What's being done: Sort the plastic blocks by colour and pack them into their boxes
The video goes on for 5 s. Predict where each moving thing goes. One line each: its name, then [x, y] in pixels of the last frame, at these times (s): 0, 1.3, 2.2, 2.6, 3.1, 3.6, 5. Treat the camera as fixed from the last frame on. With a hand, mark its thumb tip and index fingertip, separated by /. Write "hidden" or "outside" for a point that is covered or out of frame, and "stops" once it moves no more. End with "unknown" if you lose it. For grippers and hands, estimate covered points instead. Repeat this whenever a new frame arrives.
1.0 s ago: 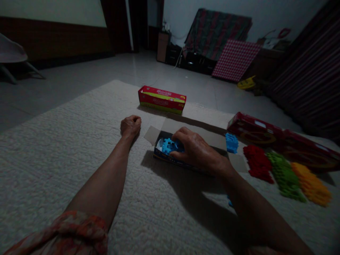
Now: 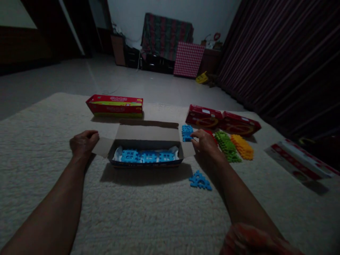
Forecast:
blue square frame block: hidden hidden [194, 135] [199, 134] [139, 145] [152, 150] [151, 156]
left hand: [98, 134]/[97, 133] [102, 144]/[102, 141] [104, 142]/[106, 139] [104, 142]/[107, 139] [105, 142]/[107, 138] [104, 140]/[107, 138] [106, 136]/[109, 133]

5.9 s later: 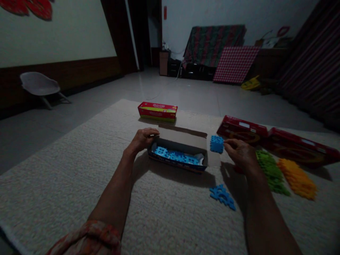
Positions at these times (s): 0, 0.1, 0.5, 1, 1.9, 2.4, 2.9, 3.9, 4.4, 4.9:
solid blue square block: hidden hidden hidden hidden [225, 154] [228, 153] [231, 153] [181, 152] [175, 155] [176, 155]
right hand: [226, 144]/[223, 144] [226, 145]/[222, 144] [224, 148]/[221, 141] [221, 148]/[219, 144] [223, 155]/[220, 158] unknown

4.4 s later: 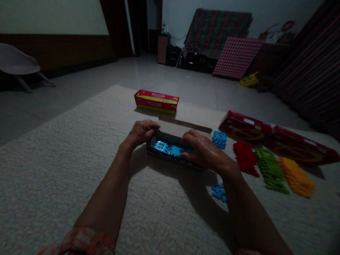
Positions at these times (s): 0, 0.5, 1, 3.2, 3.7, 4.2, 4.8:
blue square block with arch: hidden hidden [217, 137] hidden [218, 139] [207, 144] [200, 153]
right hand: [184, 153]/[182, 145] [227, 142]/[225, 138] [221, 141]/[216, 131] unknown

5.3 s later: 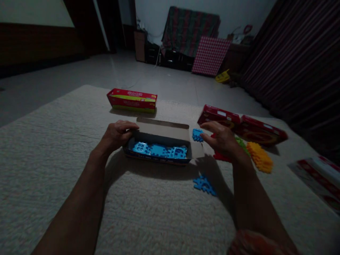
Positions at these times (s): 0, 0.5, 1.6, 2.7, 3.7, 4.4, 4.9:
blue square window block: [198, 133] [198, 133] [192, 131] [141, 147] stops
solid blue square block: hidden hidden hidden hidden [198, 135] [158, 143] [161, 139]
left hand: [133, 131]/[139, 130] [133, 131]/[138, 130] [132, 131]/[138, 130] [126, 132]/[137, 129] stops
right hand: [202, 134]/[199, 129] [200, 139]/[195, 130] [190, 136]/[187, 127] [162, 130]/[161, 124] [199, 139]/[196, 135] [159, 151]/[154, 143] [163, 146]/[158, 139]

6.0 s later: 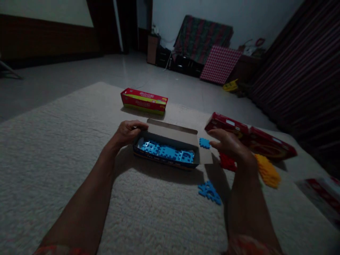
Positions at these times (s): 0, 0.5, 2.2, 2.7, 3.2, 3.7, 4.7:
solid blue square block: [205, 143] [205, 143] [188, 156] stops
blue square frame block: hidden hidden [205, 144] [204, 144] [209, 142] [169, 141] [156, 149]
right hand: [211, 141]/[206, 134] [206, 147]/[202, 143] [213, 142]/[208, 136] [207, 149]/[203, 145] [209, 146]/[207, 139] [176, 152]/[166, 140] [189, 146]/[184, 140]

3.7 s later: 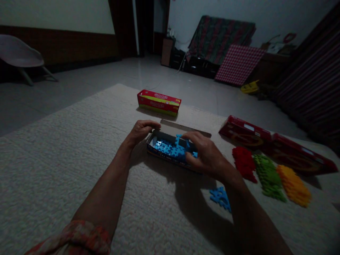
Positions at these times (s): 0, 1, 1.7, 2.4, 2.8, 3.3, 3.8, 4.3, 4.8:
blue square frame block: [183, 142] [169, 149] [164, 147] [163, 148] [162, 147] stops
right hand: [188, 153]/[180, 141] [202, 148]/[197, 142] [171, 148]/[163, 145] [173, 150]/[165, 149] [171, 149]/[163, 148] [167, 148]/[159, 146] [166, 147]/[159, 145] [233, 157]/[223, 151] [229, 213]/[220, 195]

